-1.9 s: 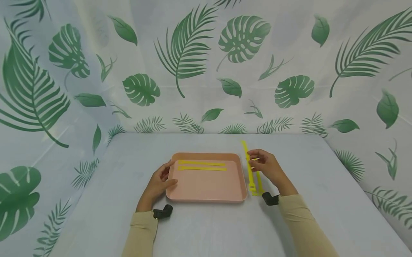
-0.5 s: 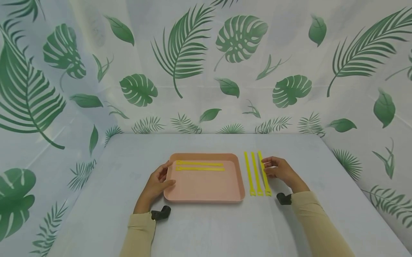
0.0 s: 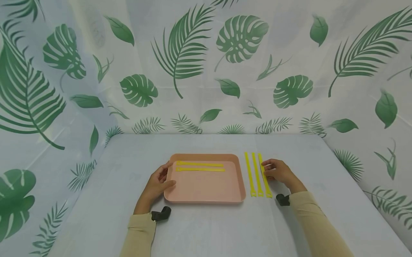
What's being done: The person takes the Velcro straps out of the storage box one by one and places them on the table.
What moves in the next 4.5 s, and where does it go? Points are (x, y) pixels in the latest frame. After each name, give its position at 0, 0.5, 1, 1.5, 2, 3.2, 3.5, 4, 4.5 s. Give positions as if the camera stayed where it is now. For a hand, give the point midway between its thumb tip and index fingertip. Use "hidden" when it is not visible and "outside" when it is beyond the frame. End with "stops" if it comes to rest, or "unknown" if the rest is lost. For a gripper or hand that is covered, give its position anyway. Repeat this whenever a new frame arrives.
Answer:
yellow Velcro strap: (265, 175) (263, 175) (252, 170) stops
right hand: (270, 169) (271, 170) (269, 163) (261, 157) (253, 157) (234, 155) (231, 154) (222, 156) (216, 158)

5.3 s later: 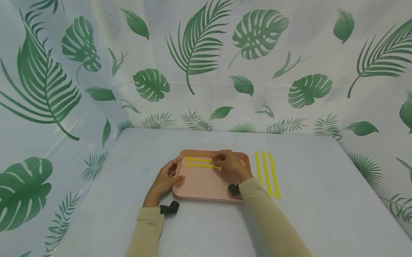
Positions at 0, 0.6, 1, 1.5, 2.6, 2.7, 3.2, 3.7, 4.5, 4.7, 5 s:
yellow Velcro strap: (209, 166) (209, 167) (209, 167) (210, 168) (214, 159) (214, 159) (220, 158) (226, 157) (238, 159) (241, 159) (247, 160)
right hand: (220, 162) (220, 166) (221, 167) (222, 166) (225, 156) (225, 156) (229, 155) (233, 152) (245, 155) (248, 155) (253, 155)

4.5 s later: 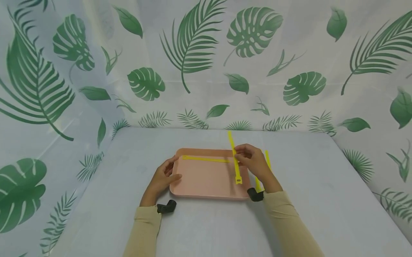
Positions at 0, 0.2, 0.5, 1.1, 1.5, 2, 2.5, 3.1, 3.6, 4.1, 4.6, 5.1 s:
yellow Velcro strap: (234, 157) (237, 157) (244, 158) (256, 162) (264, 165) (273, 169) (278, 170) (283, 173) (282, 174) (277, 173) stops
right hand: (241, 153) (243, 152) (249, 153) (260, 156) (268, 158) (275, 162) (281, 164) (285, 168) (285, 170) (284, 164) (272, 156) (256, 152)

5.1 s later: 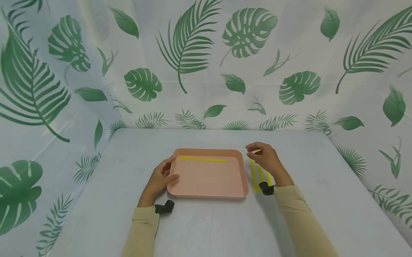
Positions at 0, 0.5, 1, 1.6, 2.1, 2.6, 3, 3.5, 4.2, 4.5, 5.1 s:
yellow Velcro strap: (203, 159) (203, 159) (203, 159) (203, 159) (203, 159) (203, 160) (204, 161) (205, 162) (210, 160) (215, 160) (220, 160)
right hand: (253, 151) (241, 151) (232, 151) (222, 153) (217, 155) (216, 159) (218, 160) (219, 162) (221, 160) (223, 158) (226, 152)

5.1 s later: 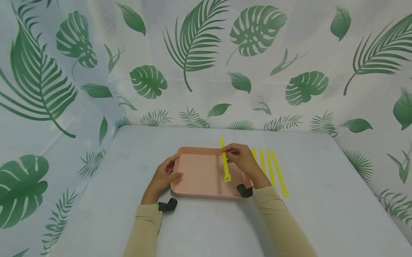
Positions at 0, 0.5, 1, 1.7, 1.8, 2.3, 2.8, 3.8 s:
yellow Velcro strap: (225, 159) (235, 156) (250, 158) (266, 160) (268, 160) (278, 163) (286, 167) (288, 174)
right hand: (230, 152) (241, 151) (256, 152) (271, 154) (273, 154) (283, 158) (291, 163) (293, 170)

